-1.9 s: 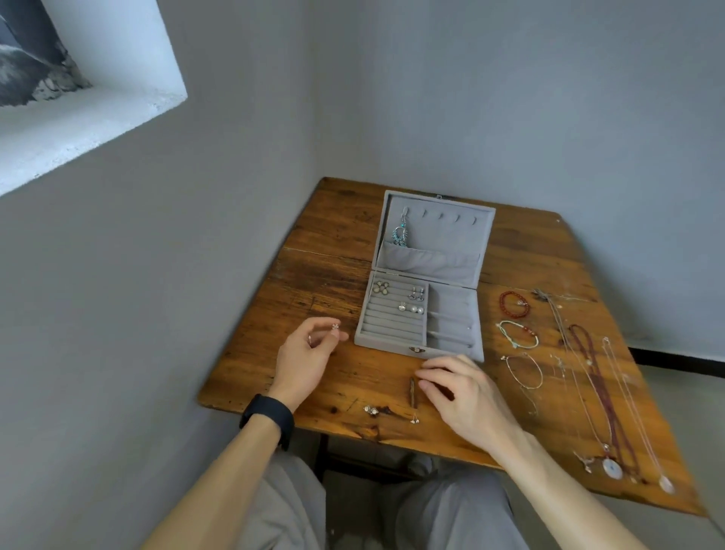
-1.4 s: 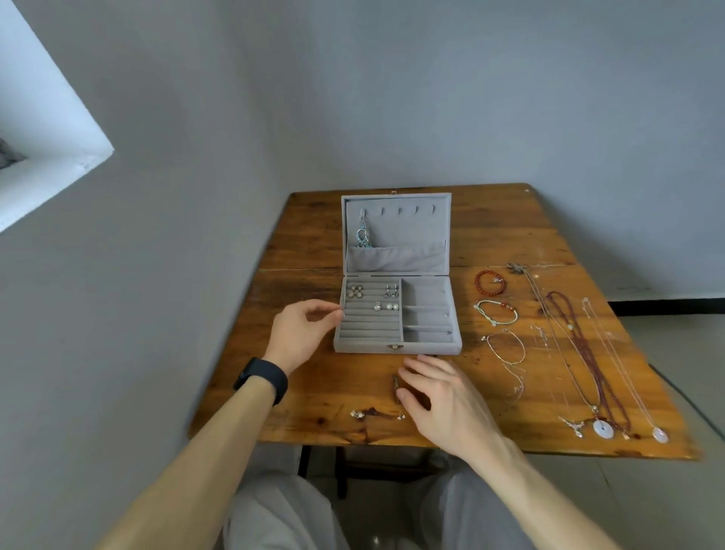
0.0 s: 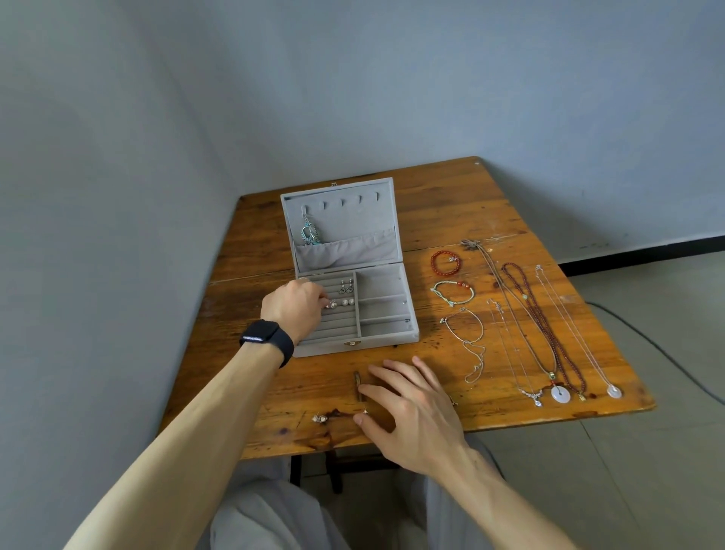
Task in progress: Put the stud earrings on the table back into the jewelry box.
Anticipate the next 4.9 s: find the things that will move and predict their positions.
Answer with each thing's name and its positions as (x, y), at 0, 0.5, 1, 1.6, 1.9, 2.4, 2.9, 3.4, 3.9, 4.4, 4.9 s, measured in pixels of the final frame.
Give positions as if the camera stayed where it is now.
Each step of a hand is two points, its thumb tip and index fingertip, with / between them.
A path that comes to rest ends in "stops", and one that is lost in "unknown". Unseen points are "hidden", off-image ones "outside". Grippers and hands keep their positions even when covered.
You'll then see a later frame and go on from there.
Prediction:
silver stud earring: (323, 418) (323, 418) (323, 418) (323, 418) (323, 418) (323, 418) (323, 418) (323, 418) (323, 418) (321, 415) (316, 313)
silver stud earring: (316, 418) (316, 418) (316, 418) (316, 418) (316, 418) (316, 418) (316, 418) (316, 418) (316, 418) (298, 400) (262, 369)
left hand: (324, 292)/(322, 295) (324, 293)/(316, 308) (316, 296)/(319, 298) (321, 298)/(323, 300) (321, 294)/(321, 300) (322, 290)/(327, 294) (335, 301)/(337, 292) (330, 300)/(334, 289) (305, 412)/(314, 387) (298, 400)/(299, 401) (263, 369)/(262, 365)
right hand: (359, 412)/(363, 387) (359, 412)/(363, 386) (359, 412)/(363, 386) (358, 412)/(361, 388) (357, 413)/(360, 388) (359, 413)/(361, 388) (359, 412)/(363, 387) (358, 414)/(364, 393) (325, 427)/(325, 407) (326, 415)/(323, 409) (319, 315)/(316, 312)

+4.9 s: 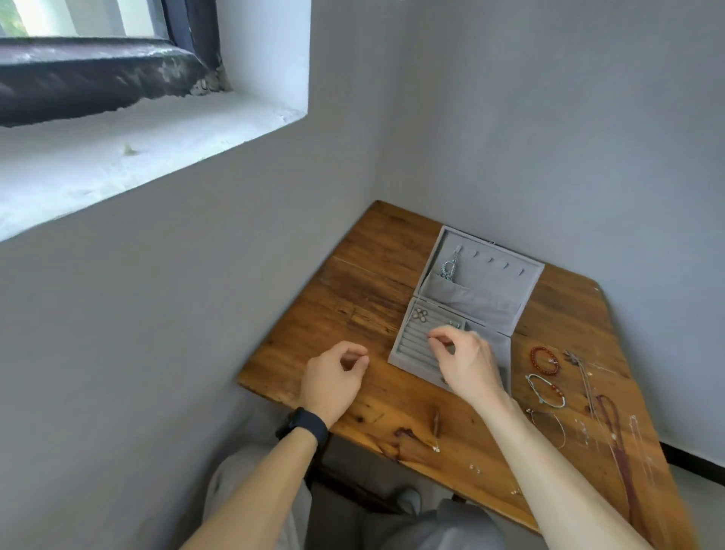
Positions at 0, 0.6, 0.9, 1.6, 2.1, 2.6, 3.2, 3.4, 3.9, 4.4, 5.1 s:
silver stud earring: (429, 337) (410, 326) stops
silver stud earring: (367, 356) (371, 357) (371, 358) (395, 336) (417, 328) stops
small stud earring: (437, 449) (437, 449) (437, 449) (437, 449) (437, 449) (437, 449) (437, 449) (437, 449) (437, 449) (437, 448) (456, 439)
left hand: (367, 356)/(368, 353) (366, 358)/(371, 351) (366, 358)/(371, 353) (393, 335)/(398, 334) (417, 327)/(420, 328) (422, 324)/(422, 325) (411, 338)/(420, 323) (402, 341)/(415, 326) (399, 425)/(396, 388) stops
right hand: (432, 340)/(427, 336) (410, 321)/(409, 321) (412, 321)/(411, 319) (469, 366)/(474, 345) (470, 366)/(475, 346) (469, 368)/(475, 348) (470, 369)/(473, 349) (470, 371)/(475, 351) (441, 479)/(446, 457) (442, 457)/(445, 447) (463, 449)/(460, 445)

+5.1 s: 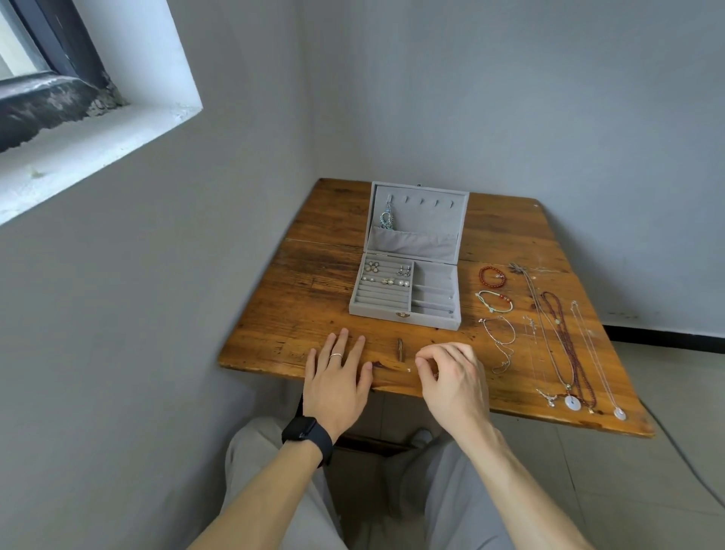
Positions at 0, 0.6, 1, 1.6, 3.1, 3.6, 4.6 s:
small stud earring: (416, 357) (509, 392) (497, 384) (485, 349) (400, 286) (404, 285) hidden
small stud earring: (409, 370) (410, 361) (401, 341) (367, 311) (338, 306) (338, 306) (400, 292)
left hand: (366, 361)/(360, 334) (409, 358)/(408, 356) (398, 339)/(396, 331) (363, 309)/(369, 303) (335, 308)/(338, 304) (336, 309)/(339, 304) (395, 289)/(400, 290)
right hand: (422, 363)/(420, 361) (513, 393)/(515, 390) (498, 387)/(501, 380) (491, 353)/(490, 344) (406, 290)/(398, 287) (410, 290)/(404, 282) (474, 387)/(470, 374)

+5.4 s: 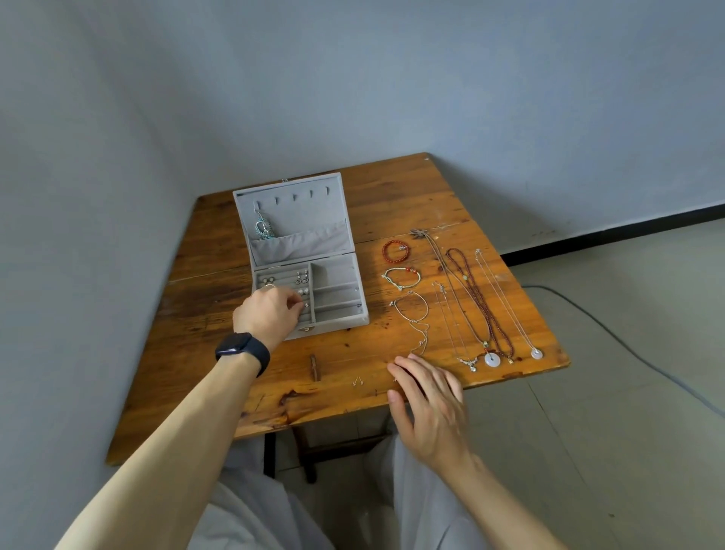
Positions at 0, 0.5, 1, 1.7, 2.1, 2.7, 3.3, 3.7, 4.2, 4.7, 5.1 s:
tiny silver stud earring: (361, 382) (361, 382) (361, 382) (361, 382) (361, 382) (357, 383) (422, 353) (423, 360) (419, 362) (341, 326) (280, 302)
tiny silver stud earring: (355, 383) (355, 383) (355, 383) (355, 383) (355, 383) (355, 383) (355, 383) (355, 383) (343, 376) (224, 358) (230, 358)
left hand: (298, 295)/(298, 298) (294, 314)/(298, 304) (296, 308)/(298, 304) (297, 314)/(295, 302) (314, 370)/(312, 344) (323, 385)/(318, 353) (322, 385)/(320, 356) (348, 388)/(345, 374) (339, 374)/(339, 375) (219, 359)/(222, 360) (217, 362)/(220, 361)
right hand: (394, 387)/(392, 362) (394, 386)/(392, 362) (393, 385)/(392, 363) (394, 388)/(391, 366) (393, 389)/(392, 369) (360, 386)/(363, 377) (428, 353)/(422, 349) (427, 362)/(423, 358) (420, 363)/(418, 359) (342, 325)/(341, 320) (280, 300)/(276, 302)

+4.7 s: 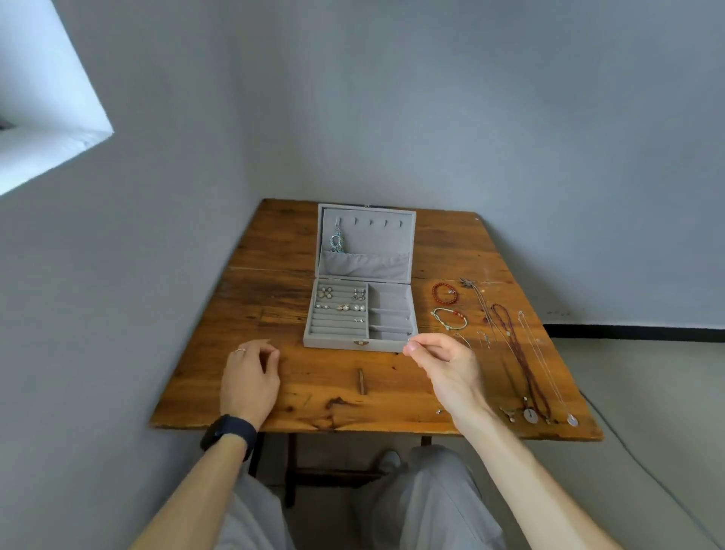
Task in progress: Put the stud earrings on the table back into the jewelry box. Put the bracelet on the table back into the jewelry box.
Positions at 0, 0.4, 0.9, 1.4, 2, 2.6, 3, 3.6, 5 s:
red bead bracelet: (445, 294) (445, 294) (445, 294) (445, 294) (445, 294) (445, 294) (445, 294) (445, 294) (485, 306)
tiny silver stud earring: (407, 346) (347, 311) (315, 316) (311, 313) (314, 310) hidden hidden hidden hidden
tiny silver stud earring: (278, 350) (282, 351) (283, 352) (283, 353) (280, 352) (319, 319) (318, 318) (316, 322) hidden
left hand: (276, 349)/(278, 351) (274, 352)/(275, 352) (276, 354)/(276, 354) (276, 355)/(274, 355) (275, 350)/(277, 350) (319, 314)/(320, 317) (317, 313)/(315, 317) (321, 321)/(305, 312) (335, 345)/(302, 307)
right hand: (408, 346)/(408, 341) (348, 309)/(344, 310) (314, 313)/(313, 316) (311, 312)/(310, 309) (314, 305)/(312, 307) (380, 342)/(392, 315) (376, 346)/(392, 316) (373, 349)/(390, 317) (495, 298)/(484, 301)

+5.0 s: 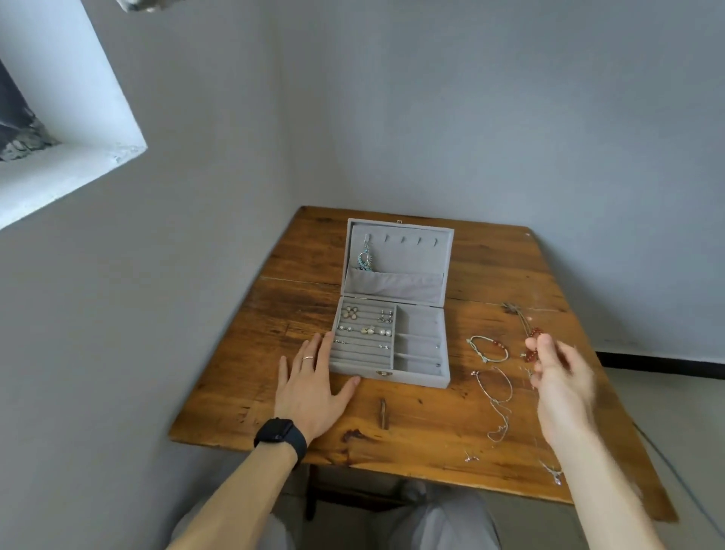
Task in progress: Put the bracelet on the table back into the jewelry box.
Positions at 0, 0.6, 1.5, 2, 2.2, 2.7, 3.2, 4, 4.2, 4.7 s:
red bead bracelet: (532, 344) (505, 450) (505, 433) (438, 340) (423, 324) (416, 325) stops
pale cord bracelet with red beads: (488, 348) (492, 350) (415, 335) (307, 358) (311, 357) (311, 356) (316, 364) (398, 371) (419, 348) (418, 316)
left hand: (358, 372)/(327, 328) (475, 347)/(483, 347) (412, 319)/(412, 320) (301, 361)/(304, 361) (305, 363)/(309, 362) (303, 362)/(308, 358) (310, 362)/(314, 357) (378, 351)/(380, 356) (396, 337)/(396, 329) (364, 347)/(334, 313)
right hand: (545, 337)/(531, 338) (522, 453)/(509, 457) (518, 428)/(510, 425) (449, 334)/(448, 329) (429, 316)/(428, 314) (429, 321)/(427, 320) (421, 326)/(421, 318) (417, 374)/(412, 375) (440, 341)/(435, 343) (424, 298)/(419, 302)

